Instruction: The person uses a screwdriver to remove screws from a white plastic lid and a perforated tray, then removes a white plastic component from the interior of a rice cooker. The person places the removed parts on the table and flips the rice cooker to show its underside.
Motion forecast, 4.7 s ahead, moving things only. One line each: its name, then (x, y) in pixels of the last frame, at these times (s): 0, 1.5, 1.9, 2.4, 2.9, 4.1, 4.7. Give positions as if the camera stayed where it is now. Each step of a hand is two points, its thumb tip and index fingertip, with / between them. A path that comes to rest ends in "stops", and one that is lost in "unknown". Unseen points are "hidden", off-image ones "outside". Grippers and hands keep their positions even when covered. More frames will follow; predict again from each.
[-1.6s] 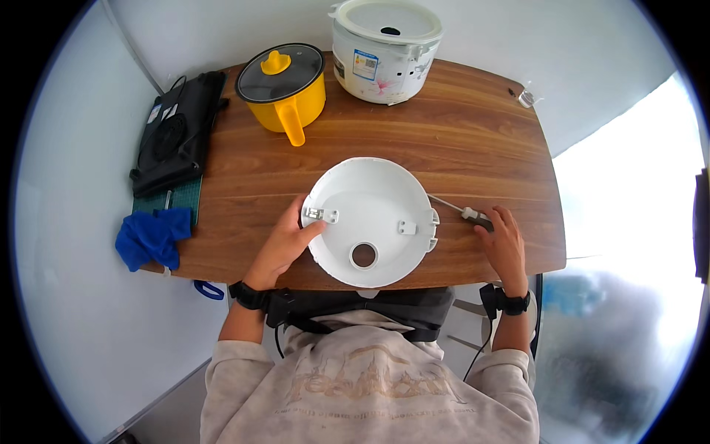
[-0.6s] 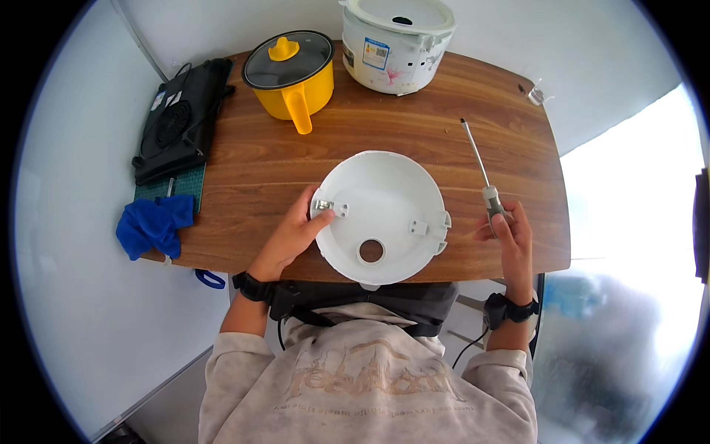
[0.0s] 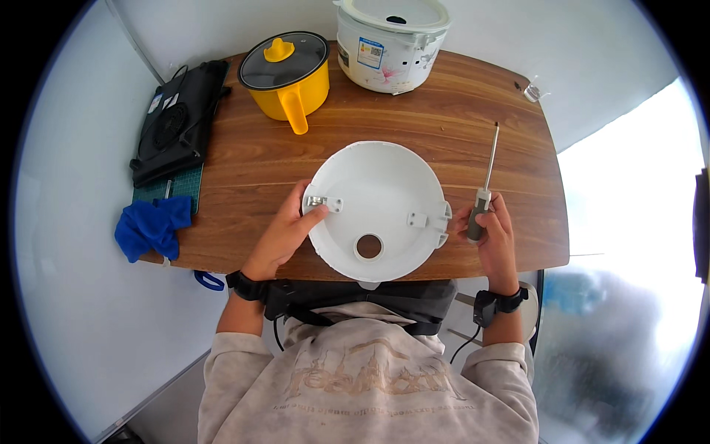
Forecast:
white plastic rice cooker lid: (376, 211) (376, 212) (381, 213) (380, 214) (381, 215) (362, 198) (357, 186)
gray-handled screwdriver: (487, 186) (422, 203) (410, 207) (409, 205) (406, 208) (492, 166) (465, 184)
left hand: (329, 207)/(325, 184) (343, 210)/(327, 173) (350, 212)/(335, 175) (350, 212)/(335, 176) (351, 213)/(336, 176) (325, 202)/(308, 166) (313, 192)/(294, 155)
right hand: (481, 213)/(479, 202) (445, 224)/(452, 199) (434, 220)/(436, 202) (433, 221)/(431, 201) (429, 226)/(422, 206) (493, 203)/(492, 184) (449, 189)/(438, 202)

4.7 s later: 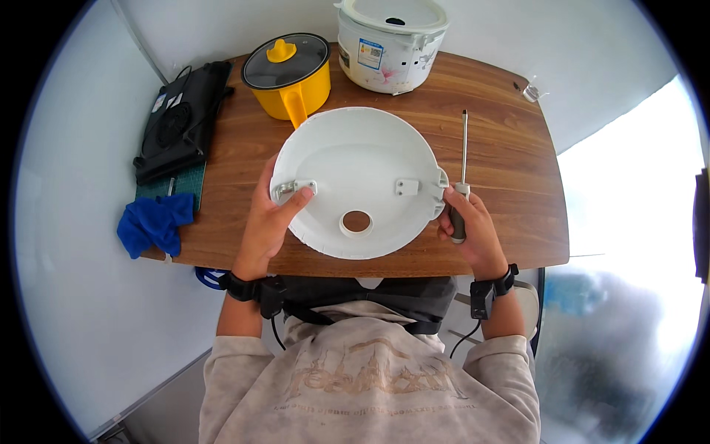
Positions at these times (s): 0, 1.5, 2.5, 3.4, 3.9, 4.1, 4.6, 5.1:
white plastic rice cooker lid: (356, 183) (367, 203) (370, 201) (369, 204) (370, 204) (370, 203) (365, 203) (267, 205)
gray-handled screwdriver: (463, 181) (466, 177) (434, 171) (425, 174) (426, 175) (428, 175) (425, 174) (447, 165)
left hand: (314, 188)/(295, 153) (320, 205)/(316, 169) (335, 221)/(334, 199) (338, 201)/(343, 194) (338, 203)/(345, 195) (338, 207)/(344, 197) (345, 214)/(341, 193) (247, 217)/(241, 205)
right hand: (447, 186)/(437, 199) (440, 192)/(431, 170) (425, 187)/(418, 171) (415, 188)/(413, 174) (413, 188)/(413, 175) (414, 188)/(413, 173) (414, 186)/(412, 173) (429, 175)/(428, 176)

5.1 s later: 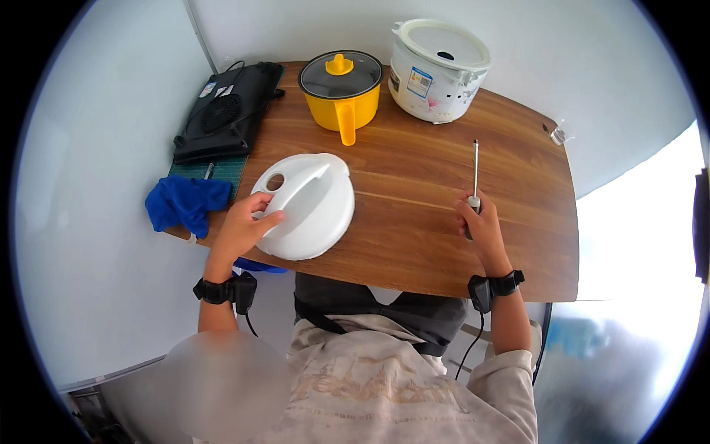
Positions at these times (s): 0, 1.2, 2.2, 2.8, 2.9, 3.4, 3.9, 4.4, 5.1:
white plastic rice cooker lid: (303, 206) (281, 188) stops
gray-handled screwdriver: (475, 194) (502, 69) (517, 93) (511, 195) (508, 201) (484, 224) (470, 220) (466, 223) (463, 222)
round perforated metal tray with white rim: (443, 44) (442, 44) (429, 69) (429, 186) (412, 176) (409, 219) (406, 224) stops
left hand: (283, 214)/(277, 203) (258, 200)/(248, 183) (303, 173)/(298, 140) (370, 219)/(374, 190) (361, 200)/(362, 178) (362, 195)/(365, 193) (365, 208)/(354, 203) (356, 216)/(359, 194) (352, 225)/(353, 218)
right hand: (458, 202)/(457, 203) (483, 61)/(488, 74) (487, 94)/(492, 81) (488, 190)/(480, 178) (482, 198)/(480, 183) (463, 224)/(461, 222) (454, 226)/(457, 229) (452, 227)/(457, 228) (451, 227)/(456, 224)

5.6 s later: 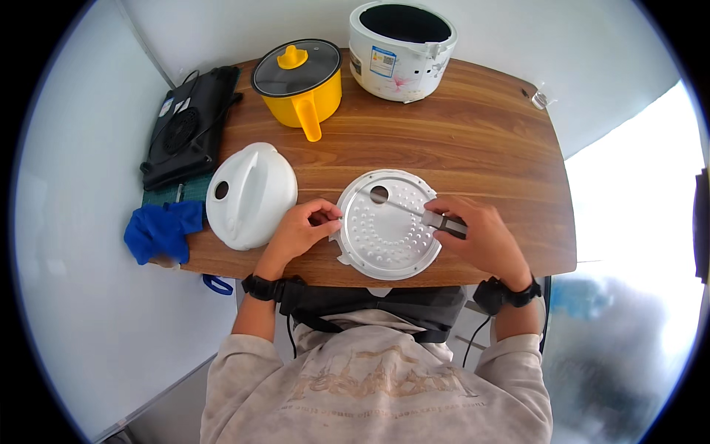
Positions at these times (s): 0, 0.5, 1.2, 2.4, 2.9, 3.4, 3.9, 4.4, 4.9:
gray-handled screwdriver: (420, 215) (378, 184) (368, 197) (349, 186) (347, 172) (347, 174) (337, 194) (341, 190) (342, 191)
left hand: (338, 225)/(337, 217) (341, 224)/(339, 216) (342, 225)/(345, 213) (349, 228)/(343, 210) (351, 228)/(346, 212) (352, 228)/(346, 211) (351, 227)/(346, 206) unknown
right hand: (439, 230)/(444, 206) (401, 187)/(413, 157) (375, 192)/(385, 164) (332, 198)/(351, 173) (333, 177)/(342, 148) (333, 183)/(343, 161) (330, 199)/(332, 177) (335, 199)/(336, 175) (333, 190)/(340, 174)

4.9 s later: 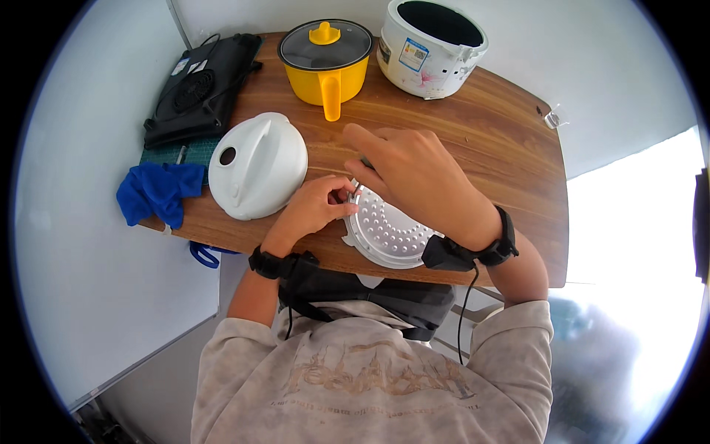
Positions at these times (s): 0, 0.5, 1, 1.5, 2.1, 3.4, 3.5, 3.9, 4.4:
right hand: (355, 167)/(364, 151) (349, 169)/(362, 146) (345, 176)/(353, 141) (352, 190)/(354, 160) (356, 178)/(362, 150) (360, 176)/(367, 150) (356, 180)/(361, 149) (357, 183)/(349, 152) (358, 178)/(352, 142)

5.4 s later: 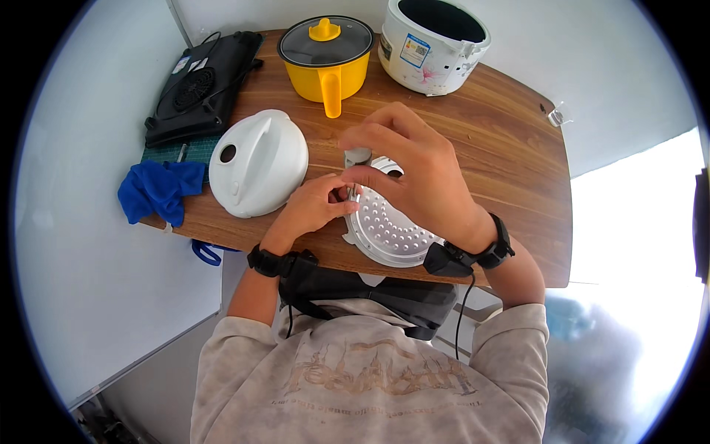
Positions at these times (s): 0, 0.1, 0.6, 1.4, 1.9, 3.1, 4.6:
gray-handled screwdriver: (355, 163) (356, 164) (357, 163) (352, 177) (358, 169) (426, 158) (469, 210)
left hand: (356, 207)/(355, 192) (357, 208)/(355, 192) (356, 208)/(354, 192) (355, 208)/(344, 195) (354, 207)/(354, 192) (324, 156)/(323, 154) (356, 169)/(348, 166)
right hand: (362, 167)/(355, 134) (356, 173)/(356, 141) (359, 167)/(361, 137) (350, 187)/(345, 161) (369, 171)/(364, 147) (446, 152)/(460, 122) (456, 206)/(459, 205)

